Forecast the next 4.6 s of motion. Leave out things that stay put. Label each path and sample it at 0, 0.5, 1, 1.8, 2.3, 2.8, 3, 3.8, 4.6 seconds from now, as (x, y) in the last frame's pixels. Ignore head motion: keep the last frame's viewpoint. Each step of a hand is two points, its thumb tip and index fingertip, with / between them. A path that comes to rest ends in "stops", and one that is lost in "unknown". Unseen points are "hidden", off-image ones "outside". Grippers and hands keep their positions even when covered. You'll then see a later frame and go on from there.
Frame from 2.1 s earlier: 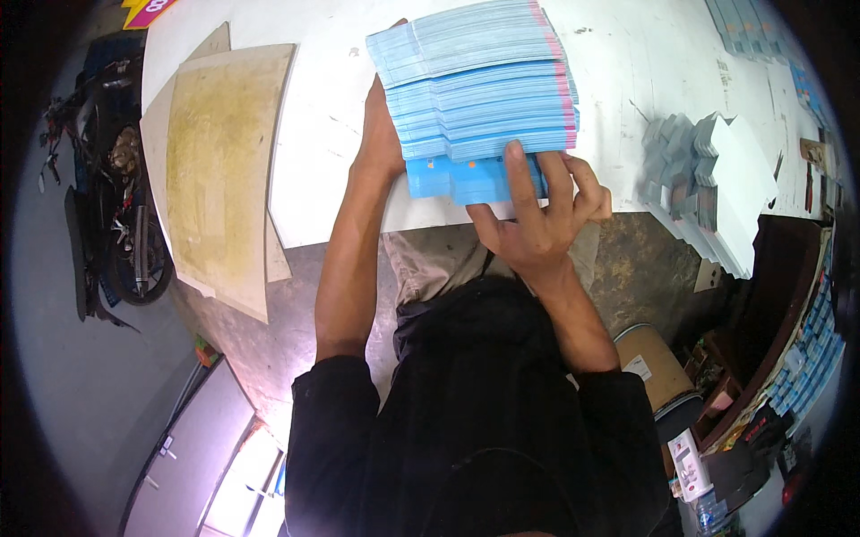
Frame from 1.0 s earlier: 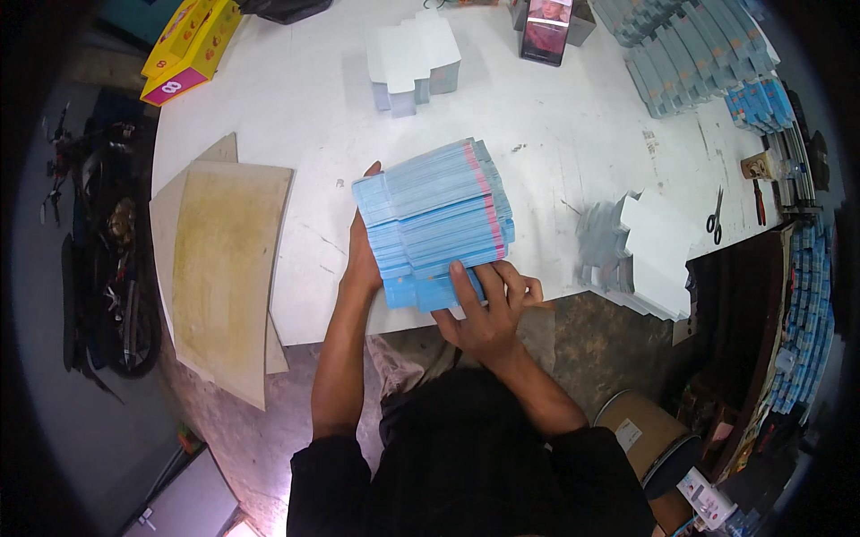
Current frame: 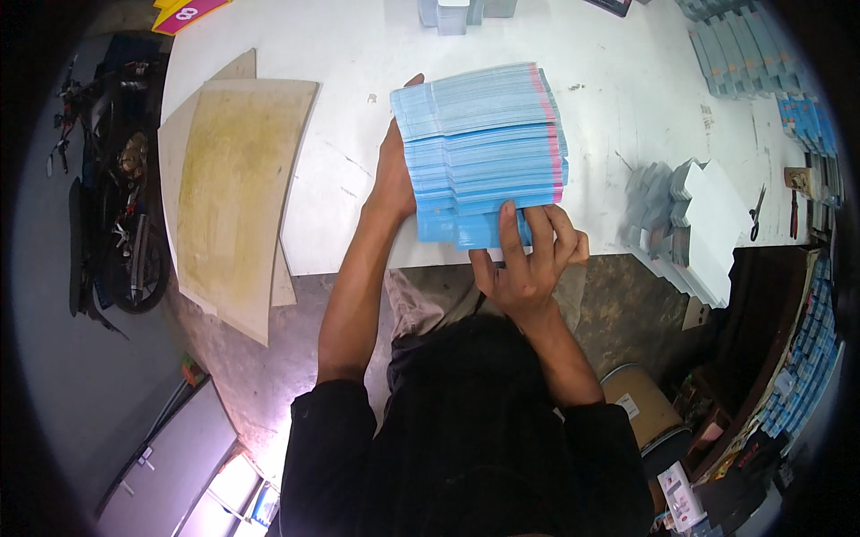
thick stack of blue carton blanks: (480, 140) (481, 137) (480, 137) (480, 137) (479, 133) (479, 131) (478, 128) (477, 127) (473, 112)
small batch of blue and white carton blanks: (484, 228) (486, 225) (485, 226) (484, 226) (485, 223) (485, 223) (485, 220) (483, 221) (661, 233)
right hand: (480, 238)/(501, 199) (478, 244)/(512, 208) (472, 238)/(501, 195) (471, 242)/(503, 199) (464, 234)/(500, 191) (473, 240)/(499, 197) (474, 241)/(499, 196) (478, 234)/(499, 191) (698, 285)/(719, 231)

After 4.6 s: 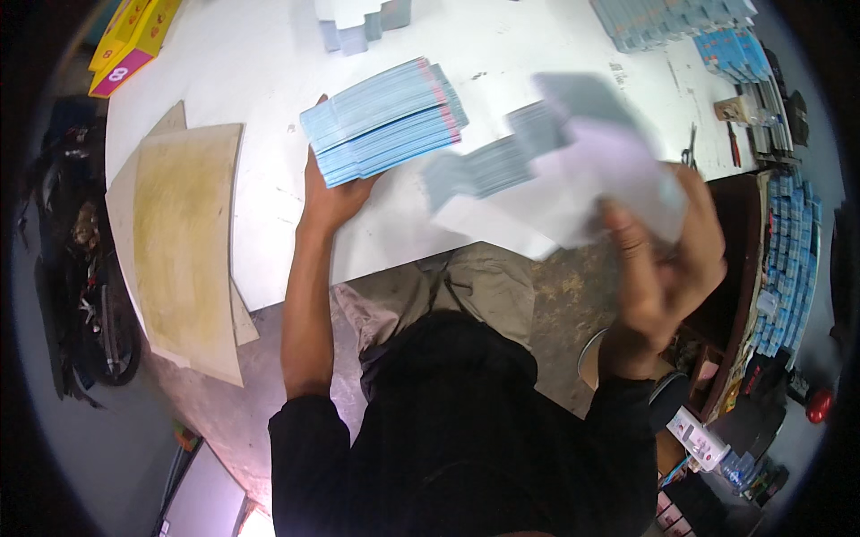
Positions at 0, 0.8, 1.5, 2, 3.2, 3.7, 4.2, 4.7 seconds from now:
thick stack of blue carton blanks: (384, 122) (374, 125) (376, 133) (374, 139) (381, 134) stops
small batch of blue and white carton blanks: (558, 175) (646, 165) (641, 168) (641, 176) (643, 46) hidden hidden hidden
staggered pile of grey-white carton blanks: (613, 178) (613, 178) (624, 170) (620, 176) (615, 68) stops
left hand: (386, 163)/(368, 119) (378, 157)/(367, 133) (378, 166)/(363, 134) (373, 175)/(327, 114) (375, 166)/(351, 114) (378, 170)/(350, 114) (379, 174)/(349, 115) (367, 153)/(336, 118)
right hand: (619, 216)/(623, 158) (733, 162)/(746, 124) (590, 234)/(603, 223) (582, 234)/(605, 228) (558, 144)/(608, 137) (396, 216)/(408, 158) (396, 219)/(408, 160) (398, 219)/(418, 172)

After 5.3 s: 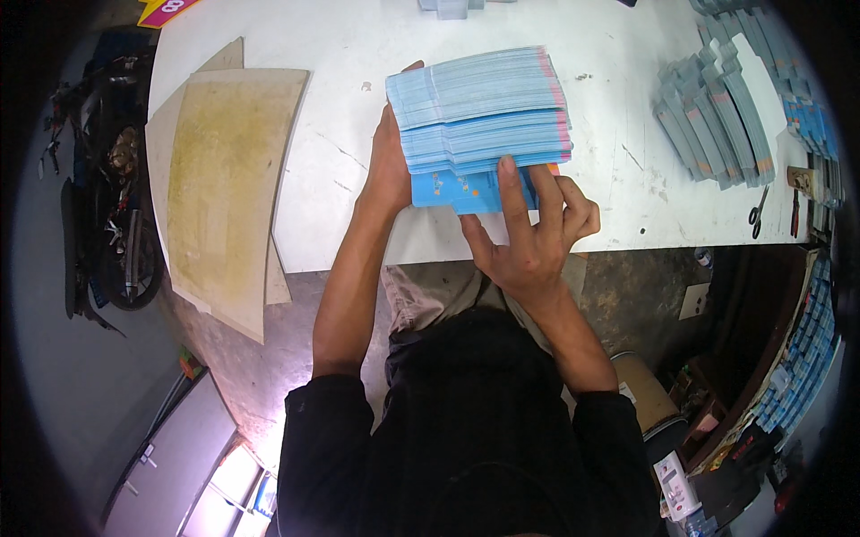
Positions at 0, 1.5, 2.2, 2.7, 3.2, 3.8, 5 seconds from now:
left hand: (445, 120)/(420, 80) (441, 126)/(417, 87) (456, 138)/(419, 86) (456, 146)/(426, 93) (455, 138)/(418, 88) (461, 147)/(422, 90) (456, 140)/(423, 89)

